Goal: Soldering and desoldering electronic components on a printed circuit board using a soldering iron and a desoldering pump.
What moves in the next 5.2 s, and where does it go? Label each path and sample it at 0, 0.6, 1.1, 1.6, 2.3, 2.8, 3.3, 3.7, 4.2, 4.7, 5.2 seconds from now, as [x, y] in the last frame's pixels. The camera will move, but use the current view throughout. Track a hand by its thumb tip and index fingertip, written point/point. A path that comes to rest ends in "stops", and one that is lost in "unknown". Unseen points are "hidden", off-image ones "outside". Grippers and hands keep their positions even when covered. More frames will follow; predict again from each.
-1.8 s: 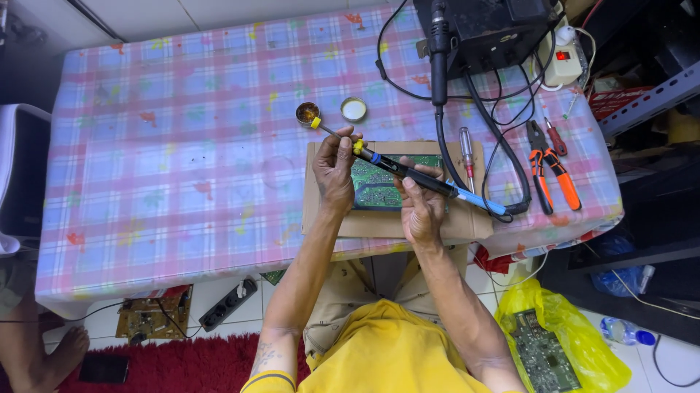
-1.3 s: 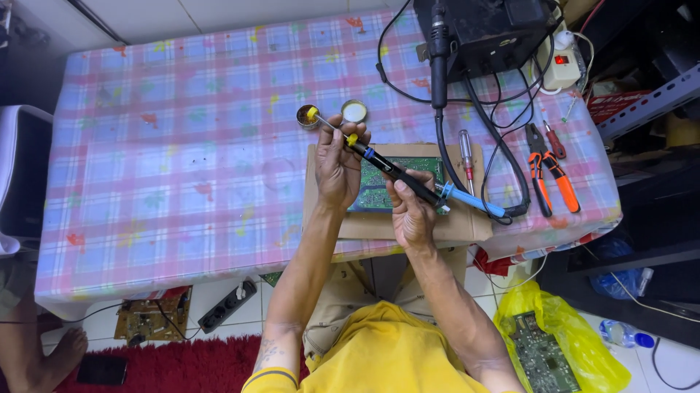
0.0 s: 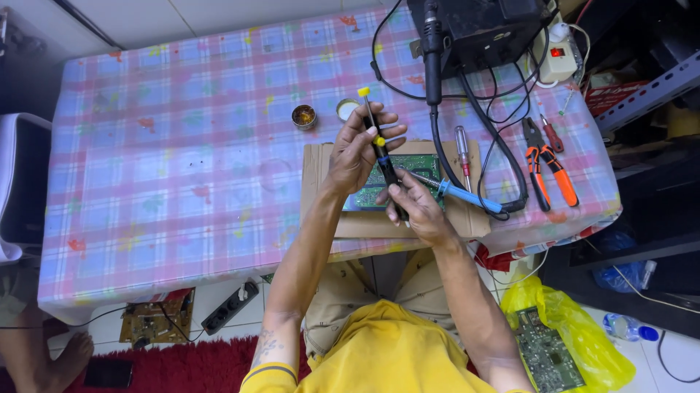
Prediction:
black and yellow desoldering pump: [384, 159] [386, 161] [390, 159] [394, 162] [395, 171] [396, 179] [372, 149] [341, 137] [326, 160] [334, 153] [339, 138]
left hand: [373, 129]/[378, 105] [378, 108]/[392, 103] [387, 108]/[395, 101] [394, 115]/[389, 85] [388, 122]/[392, 99] [404, 141]/[410, 119] [343, 110]/[375, 110] [326, 122]/[335, 103] [296, 163]/[333, 174] [319, 137]/[329, 126] [350, 139]/[335, 116]
right hand: [395, 187]/[383, 169] [391, 184]/[377, 167] [391, 185]/[380, 165] [400, 181]/[384, 163] [407, 163]/[378, 172] [391, 164]/[383, 187] [407, 161]/[393, 139] [418, 174]/[442, 141] [466, 203]/[458, 201] [472, 215]/[466, 213] [471, 208]/[467, 213]

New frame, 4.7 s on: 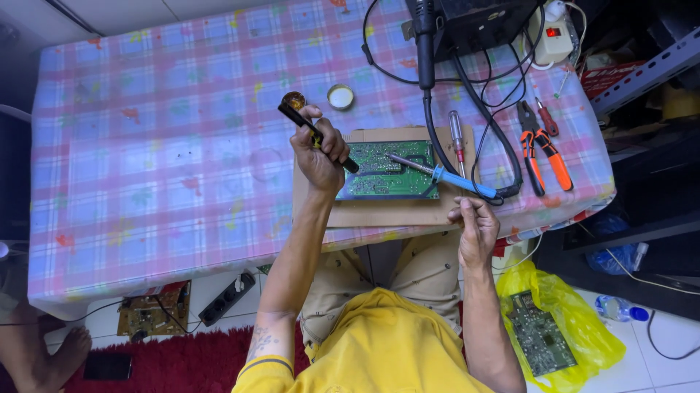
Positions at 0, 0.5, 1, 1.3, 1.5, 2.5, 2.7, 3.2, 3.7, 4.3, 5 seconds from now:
black and yellow desoldering pump: [322, 141] [327, 125] [340, 133] [334, 127] [334, 150] [348, 161] [349, 157] [360, 156] [366, 147] [376, 145] [373, 146]
blue-handled soldering iron: [439, 174] [439, 174] [433, 175] [460, 189] [467, 199] [448, 192] [448, 191] [446, 188] [445, 179] [445, 186] [440, 188]
left hand: [305, 124]/[316, 113] [338, 126]/[321, 101] [331, 130]/[342, 109] [328, 134]/[344, 120] [308, 168]/[348, 157] [328, 150]/[355, 152] [336, 147]/[355, 142] [349, 149]/[369, 143] [352, 139]/[373, 131] [366, 136]/[384, 131] [362, 137]/[382, 133]
right hand: [464, 201]/[458, 199] [463, 193]/[460, 199] [451, 185]/[457, 177] [481, 201]/[485, 193] [493, 207]/[490, 196] [454, 189]/[459, 190] [456, 189]/[461, 190] [450, 188]/[457, 188] [453, 182]/[456, 178] [451, 194]/[451, 189] [444, 200]/[441, 197]

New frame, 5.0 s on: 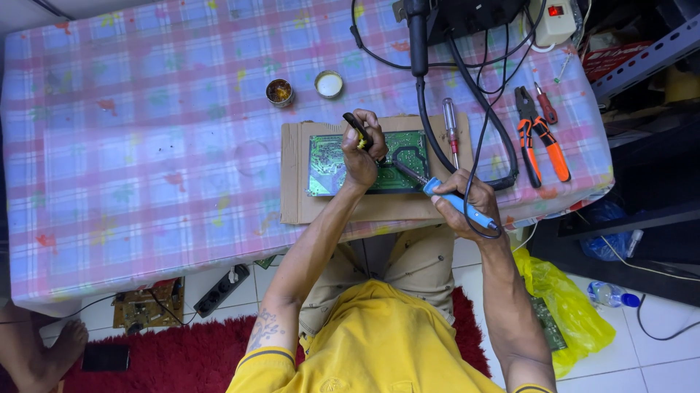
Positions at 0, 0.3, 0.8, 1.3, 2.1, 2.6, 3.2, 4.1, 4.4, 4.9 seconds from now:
black and yellow desoldering pump: [364, 139] [364, 137] [370, 131] [375, 130] [348, 122] [324, 151] [325, 158] [324, 194] stops
blue-handled soldering iron: [433, 187] [433, 185] [433, 189] [434, 189] [467, 192] [443, 197] [441, 205] [433, 190] [429, 189] [445, 203]
left hand: [352, 129]/[374, 125] [352, 128]/[373, 123] [357, 122]/[377, 113] [362, 121]/[383, 113] [342, 125]/[349, 108] [297, 174]/[339, 156] [297, 163]/[333, 169] [287, 223]/[335, 206] stops
right hand: [438, 195]/[435, 193] [435, 192]/[436, 191] [436, 198]/[436, 196] [437, 196]/[437, 196] [478, 194]/[479, 194] [450, 198]/[453, 198] [443, 208]/[446, 209] [442, 191]/[445, 192] [435, 191]/[438, 192] [454, 204]/[457, 205]

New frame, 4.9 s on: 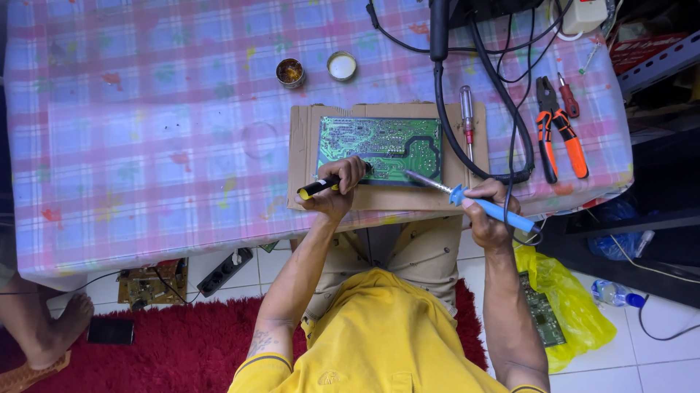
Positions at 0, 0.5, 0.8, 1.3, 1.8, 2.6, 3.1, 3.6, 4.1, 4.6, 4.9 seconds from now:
black and yellow desoldering pump: [332, 181] [332, 180] [331, 179] [332, 178] [334, 178] [333, 177] [332, 177] [332, 177] [333, 176] [340, 132] [351, 127]
blue-handled soldering iron: [458, 195] [444, 199] [445, 198] [474, 195] [546, 226] [472, 216] [450, 201] [446, 199] [447, 198] [446, 192] [445, 190]
left hand: [294, 207]/[342, 191] [295, 205]/[343, 191] [295, 206]/[342, 191] [295, 203]/[343, 190] [301, 198]/[345, 191] [294, 200]/[342, 188] [293, 200]/[342, 189] [293, 201]/[341, 189] [294, 200]/[342, 189] [329, 131]/[346, 115] [334, 137]/[367, 121]
right hand: [468, 197]/[471, 198] [447, 204]/[451, 204] [450, 203]/[453, 203] [498, 189]/[485, 193] [566, 231]/[560, 231] [480, 222]/[485, 217] [460, 200]/[460, 204] [451, 200]/[453, 203] [454, 198]/[455, 203] [456, 190]/[462, 193] [455, 190]/[459, 194]

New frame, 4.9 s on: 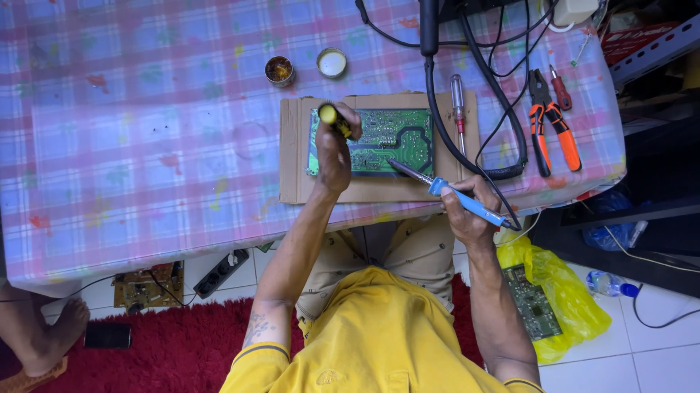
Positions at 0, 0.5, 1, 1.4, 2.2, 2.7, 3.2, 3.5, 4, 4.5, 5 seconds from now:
black and yellow desoldering pump: [340, 124] [348, 118] [371, 111] [379, 139] [321, 130] [348, 126] [348, 130] [347, 131] [356, 122] [370, 115] [373, 137]
blue-handled soldering iron: [437, 187] [436, 185] [436, 187] [466, 197] [436, 186] [439, 188] [434, 188] [431, 191] [434, 185] [433, 185] [460, 204]
left hand: [323, 135]/[356, 119] [338, 111]/[362, 128] [365, 100]/[380, 99] [364, 131]/[393, 132] [296, 134]/[337, 138] [336, 114]/[353, 115] [332, 120]/[355, 121] [330, 121]/[355, 123] [338, 111]/[362, 110] [358, 104]/[382, 103] [360, 136]/[389, 128]
right hand: [448, 186]/[452, 189] [450, 184]/[453, 188] [447, 188]/[450, 190] [481, 193]/[480, 197] [446, 190]/[447, 188] [449, 190]/[450, 189] [447, 189]/[449, 190] [443, 193]/[445, 195] [445, 185]/[447, 191] [445, 187]/[447, 191] [472, 204]/[473, 203]

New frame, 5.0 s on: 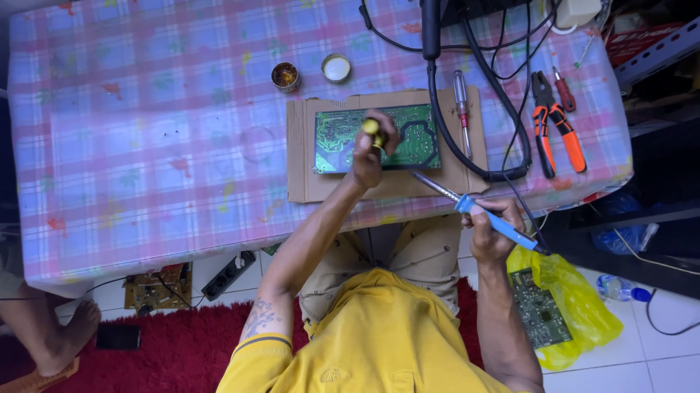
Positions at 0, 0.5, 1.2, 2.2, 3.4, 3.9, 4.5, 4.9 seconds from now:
black and yellow desoldering pump: [377, 138] [339, 98] [357, 122] [351, 126] [368, 117] [375, 135] [339, 104] [371, 166]
blue-handled soldering iron: [465, 204] [436, 184] [435, 178] [433, 180] [431, 182] [437, 194] [459, 191] [451, 145]
left hand: [364, 137]/[393, 129] [333, 102]/[349, 88] [349, 112]/[369, 129] [339, 115]/[360, 125] [354, 105]/[377, 109] [363, 132]/[391, 130] [335, 110]/[349, 92] [337, 195]/[390, 174]
right hand: [477, 204]/[478, 203] [444, 186]/[446, 184] [437, 186]/[441, 181] [434, 185]/[440, 180] [437, 184]/[441, 183] [443, 194]/[449, 192] [470, 193]/[473, 188] [427, 175]/[433, 156]

